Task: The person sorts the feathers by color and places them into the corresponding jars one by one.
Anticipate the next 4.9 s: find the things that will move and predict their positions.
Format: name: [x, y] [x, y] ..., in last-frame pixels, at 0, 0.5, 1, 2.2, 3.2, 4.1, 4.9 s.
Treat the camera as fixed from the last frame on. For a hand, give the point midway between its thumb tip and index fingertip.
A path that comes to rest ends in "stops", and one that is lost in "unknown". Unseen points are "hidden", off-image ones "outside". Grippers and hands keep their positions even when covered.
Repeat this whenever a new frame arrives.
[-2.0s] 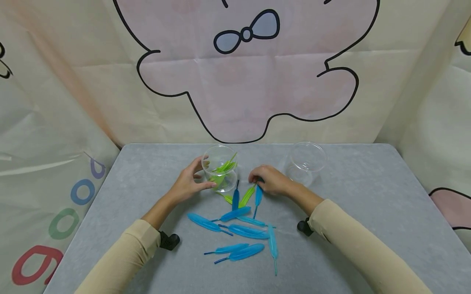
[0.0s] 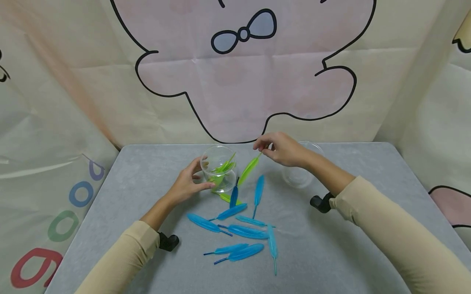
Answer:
green feather: [249, 169] [251, 154] [251, 142] [226, 164] stops
right hand: [261, 151] [263, 134] [263, 122] [231, 148] [248, 165] [231, 197] [227, 203]

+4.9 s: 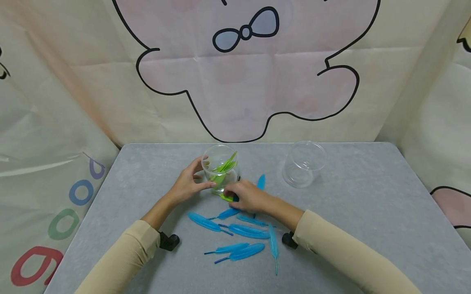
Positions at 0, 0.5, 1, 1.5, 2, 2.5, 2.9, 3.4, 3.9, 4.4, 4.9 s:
green feather: [227, 198] [226, 199] [224, 200] [224, 203] [223, 204] [221, 203] [217, 199] [218, 189] [217, 164] [219, 152] [217, 156]
right hand: [228, 202] [228, 201] [228, 201] [226, 202] [228, 205] [225, 203] [220, 200] [217, 187] [219, 160] [221, 148] [219, 154]

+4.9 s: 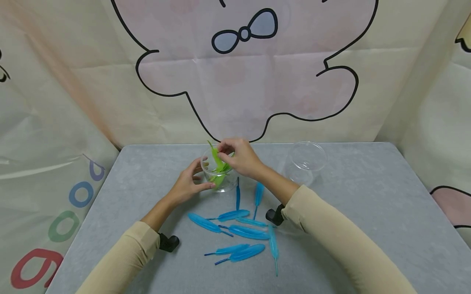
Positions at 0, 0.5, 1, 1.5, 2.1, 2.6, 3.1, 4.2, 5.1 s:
left hand: [214, 171] [213, 171] [213, 171] [212, 173] [206, 181] [229, 197] [241, 197] [244, 198] [245, 197]
right hand: [219, 154] [222, 155] [216, 164] [233, 156] [302, 127] [320, 140] [316, 152] [310, 159] [311, 160]

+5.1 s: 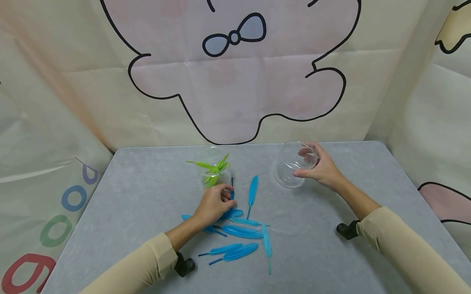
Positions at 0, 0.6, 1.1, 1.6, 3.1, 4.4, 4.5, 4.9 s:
dark blue feather: [233, 194] [237, 192] [246, 193] [253, 179] [299, 138] [289, 170] stops
left hand: [238, 197] [239, 197] [244, 196] [252, 182] [299, 139] [288, 148] [284, 149] [274, 172]

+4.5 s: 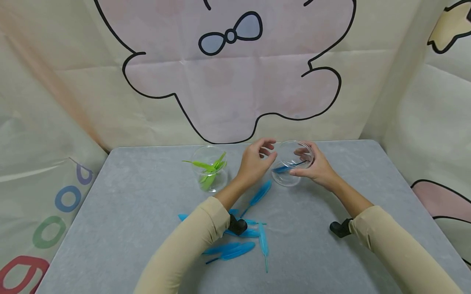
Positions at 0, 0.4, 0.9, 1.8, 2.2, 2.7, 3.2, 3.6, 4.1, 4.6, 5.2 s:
bright blue feather: [259, 195] [259, 195] [259, 195] [261, 194] [263, 194] [263, 192] [263, 189] [260, 185] [261, 173] [266, 155] [275, 137]
left hand: [280, 148] [271, 171] [269, 184] [270, 187] [269, 186] [269, 185] [269, 188] [268, 181] [269, 166] [272, 147] [278, 130]

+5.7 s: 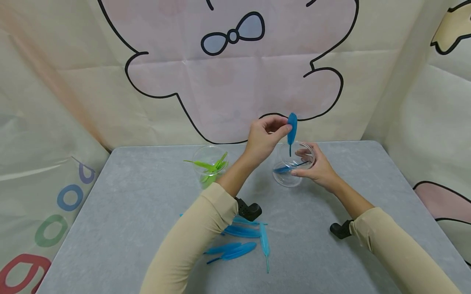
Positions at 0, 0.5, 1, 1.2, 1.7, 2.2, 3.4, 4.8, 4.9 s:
bright blue feather: [291, 131] [293, 144] [288, 159] [293, 156] stops
light turquoise feather: [265, 243] [265, 243] [265, 243] [265, 243] [265, 243] [265, 243] [265, 242] [274, 223] [275, 221]
left hand: [294, 125] [298, 137] [298, 143] [296, 144] [290, 159] [280, 199] [270, 224] [277, 206] [277, 204]

